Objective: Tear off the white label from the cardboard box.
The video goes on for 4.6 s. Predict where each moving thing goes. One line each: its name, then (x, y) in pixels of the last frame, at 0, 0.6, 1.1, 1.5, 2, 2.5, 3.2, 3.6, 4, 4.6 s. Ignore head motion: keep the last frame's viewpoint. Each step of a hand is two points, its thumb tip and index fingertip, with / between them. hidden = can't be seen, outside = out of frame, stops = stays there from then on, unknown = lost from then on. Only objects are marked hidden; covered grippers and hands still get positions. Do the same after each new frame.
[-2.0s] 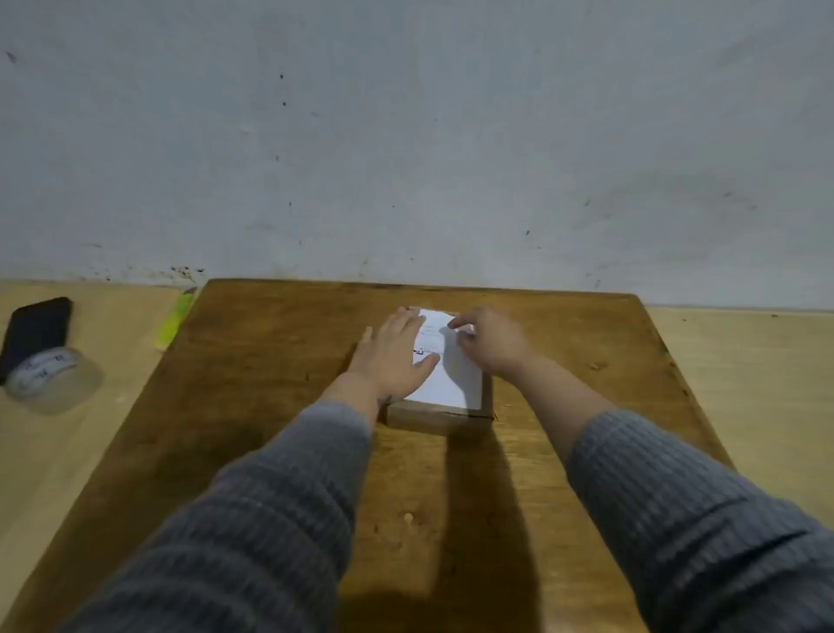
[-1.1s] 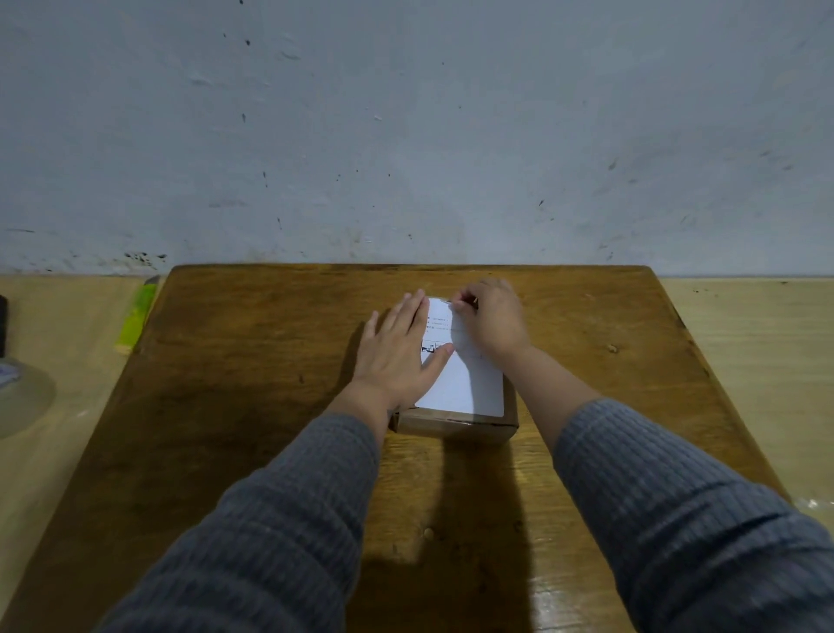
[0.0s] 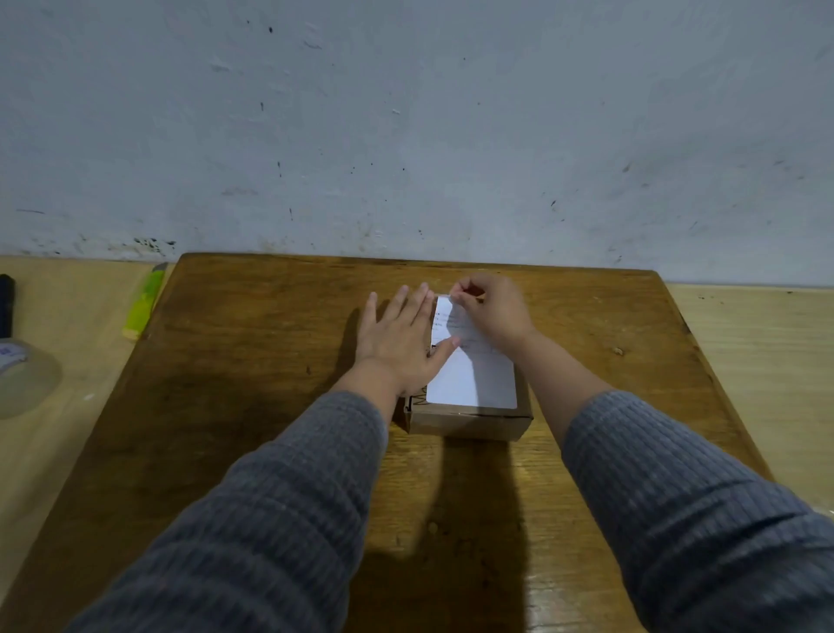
small brown cardboard box: (467, 369) (471, 376) (479, 383) (479, 387) (476, 383) (475, 378) (477, 376) (477, 375) (478, 368) (478, 368)
white paper label: (470, 355) (477, 368) (487, 375) (486, 378) (486, 384) (487, 383) (491, 381) (492, 384) (506, 380) (508, 388)
left hand: (455, 333)/(430, 285) (463, 345)/(430, 291) (496, 418)/(436, 315) (488, 445)/(437, 323) (483, 434)/(441, 320) (479, 428)/(437, 320) (482, 427)/(443, 320) (480, 423)/(446, 324) (483, 414)/(446, 319) (482, 413)/(451, 322)
right hand: (450, 296)/(446, 300) (463, 312)/(455, 306) (446, 313)/(443, 311) (451, 313)/(444, 303) (450, 332)/(449, 320) (458, 315)/(460, 323) (470, 330)/(464, 320) (476, 321)/(465, 321) (480, 316)/(476, 313) (483, 326)/(475, 328)

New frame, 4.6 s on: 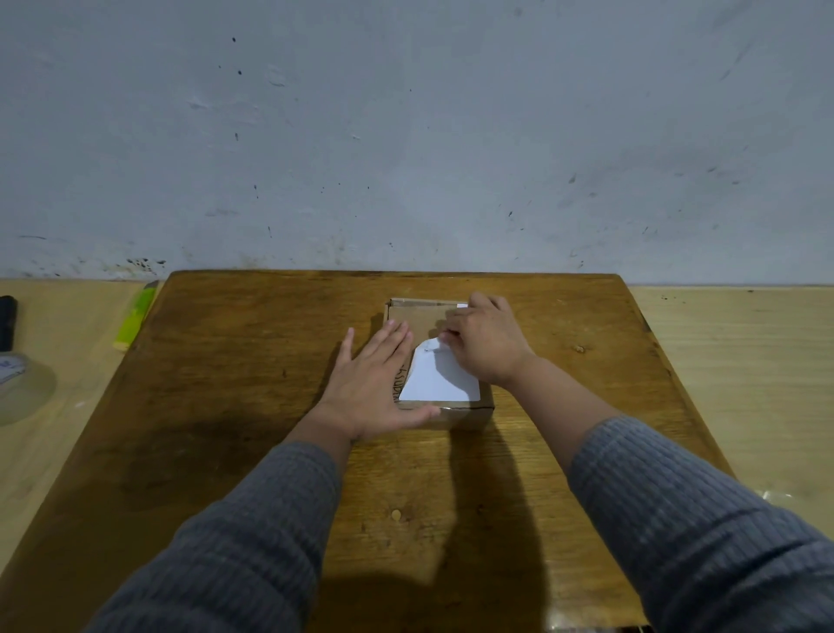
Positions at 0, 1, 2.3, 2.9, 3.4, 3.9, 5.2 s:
small brown cardboard box: (437, 364) (441, 364) (462, 342) (451, 364) stops
white paper label: (440, 371) (443, 381) (479, 322) (479, 322) (479, 322) (479, 322) (483, 371)
left hand: (439, 405)/(413, 324) (430, 399)/(414, 332) (469, 302)/(450, 276) (468, 332)/(443, 294) stops
right hand: (440, 325)/(436, 329) (428, 338)/(416, 337) (477, 281)/(476, 288) (483, 288)/(483, 297) (472, 281)/(472, 279) (460, 295)/(460, 297) (469, 358)/(475, 356)

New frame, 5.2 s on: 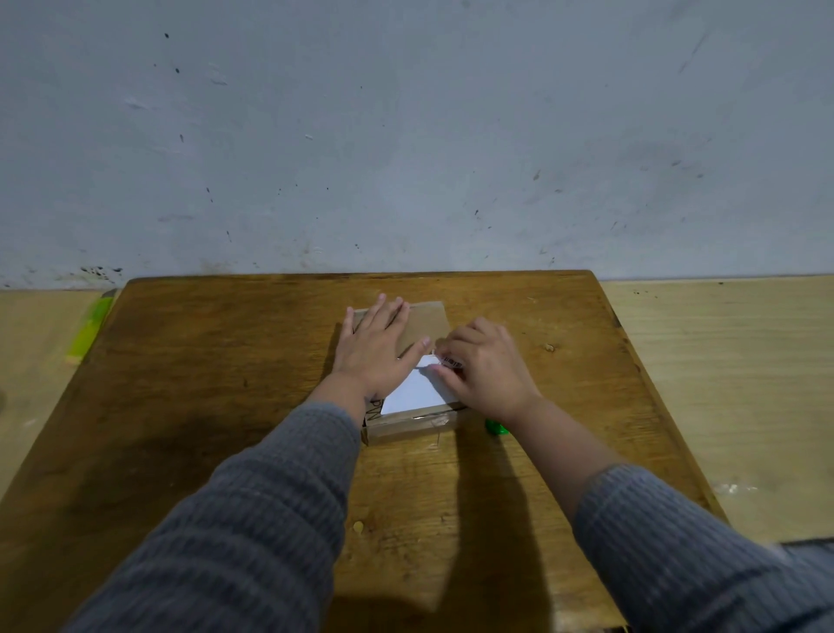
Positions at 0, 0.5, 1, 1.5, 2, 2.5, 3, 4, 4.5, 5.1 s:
small brown cardboard box: (410, 371) (405, 364) (403, 360) (404, 358) (404, 357) (403, 354) (394, 348) (389, 349) (395, 352) (400, 352)
white paper label: (420, 385) (413, 391) (401, 396) (413, 400) (392, 400) (366, 398) (342, 382) (369, 386) (389, 396) (448, 414)
left hand: (427, 336)/(407, 298) (418, 412)/(380, 328) (408, 409)/(365, 336) (415, 405)/(368, 335) (398, 405)/(366, 332) (380, 396)/(363, 331) (388, 387)/(338, 327) (339, 354)/(329, 323) (365, 366)/(360, 331) (367, 366)/(362, 331)
right hand: (431, 363)/(439, 360) (425, 353)/(429, 348) (426, 355)/(411, 341) (426, 346)/(418, 342) (420, 340)/(412, 338) (381, 354)/(369, 349) (351, 340)/(354, 340) (375, 335)/(383, 341) (399, 346)/(386, 317) (459, 346)/(446, 345)

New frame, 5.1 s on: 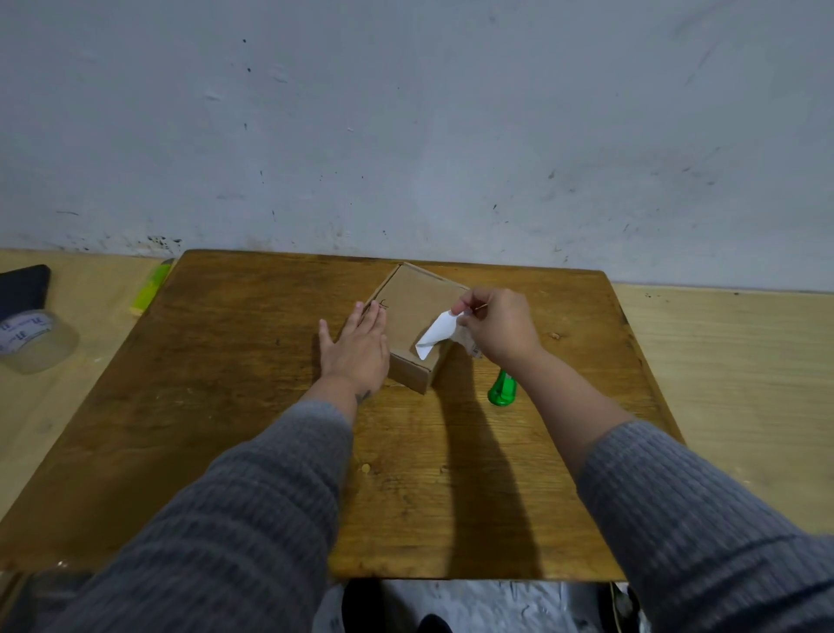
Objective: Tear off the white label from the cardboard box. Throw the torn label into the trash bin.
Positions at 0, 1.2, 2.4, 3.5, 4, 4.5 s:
white paper label: (444, 334) (489, 346) outside outside outside outside
left hand: (384, 330)/(382, 301) (488, 345)/(476, 324) outside/(795, 621) outside outside outside
right hand: (467, 316)/(455, 314) (510, 335)/(540, 266) outside outside outside outside

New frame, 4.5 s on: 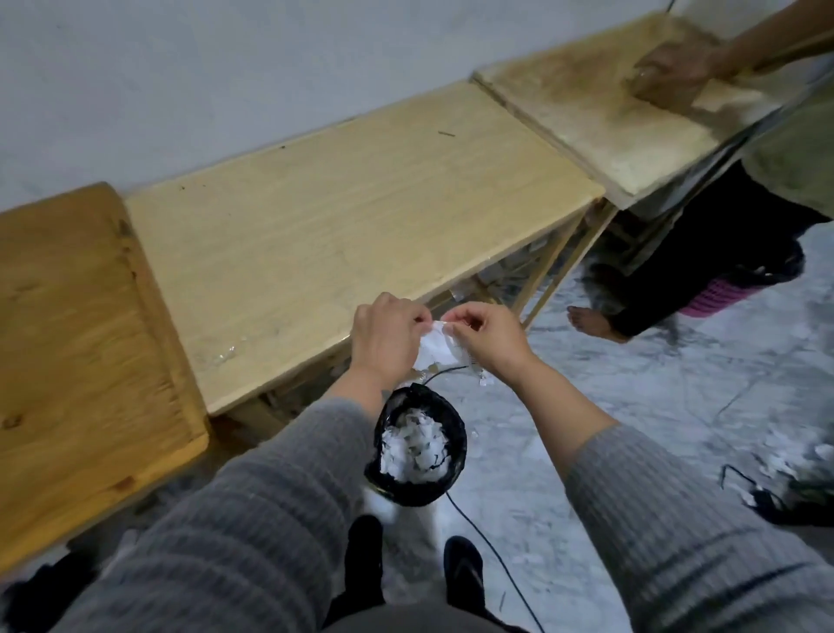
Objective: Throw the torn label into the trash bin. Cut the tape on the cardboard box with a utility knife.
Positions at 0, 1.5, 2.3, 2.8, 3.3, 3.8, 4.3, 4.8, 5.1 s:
white paper label: (443, 347) (437, 410) (420, 428) hidden hidden hidden hidden hidden hidden
left hand: (427, 315)/(432, 322) (397, 383)/(405, 388) (409, 426)/(411, 429) (406, 415)/(415, 414) (212, 432)/(232, 420) outside outside outside outside
right hand: (448, 326)/(443, 325) (444, 388)/(444, 385) (430, 425)/(425, 420) (435, 416)/(428, 417) (258, 410)/(251, 410) outside outside outside outside

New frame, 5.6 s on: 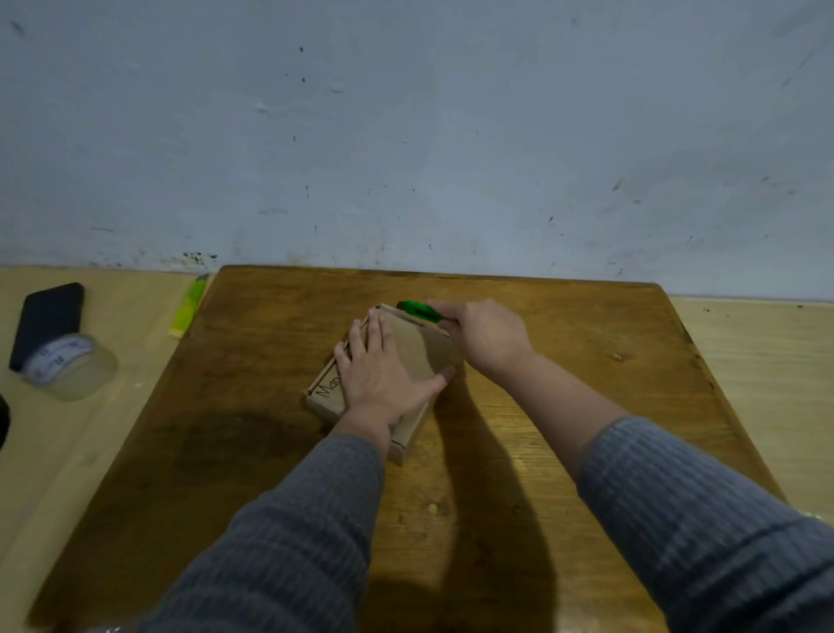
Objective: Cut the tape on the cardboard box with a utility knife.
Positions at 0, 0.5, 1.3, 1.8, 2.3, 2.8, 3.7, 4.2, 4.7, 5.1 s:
small brown cardboard box: (384, 380) (380, 380) (390, 365) (435, 344) (435, 339) (438, 336) (433, 335) stops
green utility knife: (440, 320) (418, 314) (521, 345) (522, 318) (491, 291) (469, 359) (488, 349) (457, 348) (479, 358) (498, 364)
left hand: (453, 369)/(380, 310) (442, 367)/(379, 309) (461, 350)/(385, 305) (479, 318)/(429, 274) (460, 330)/(431, 290) (435, 384)/(426, 317) (442, 381)/(423, 317) (437, 379)/(415, 318) stops
right hand: (442, 313)/(428, 294) (427, 314)/(406, 287) (530, 341)/(510, 317) (529, 315)/(523, 298) (496, 294)/(493, 274) (483, 350)/(461, 336) (504, 344)/(477, 330) (475, 338)/(447, 327) (501, 349)/(470, 336) (521, 364)/(492, 350)

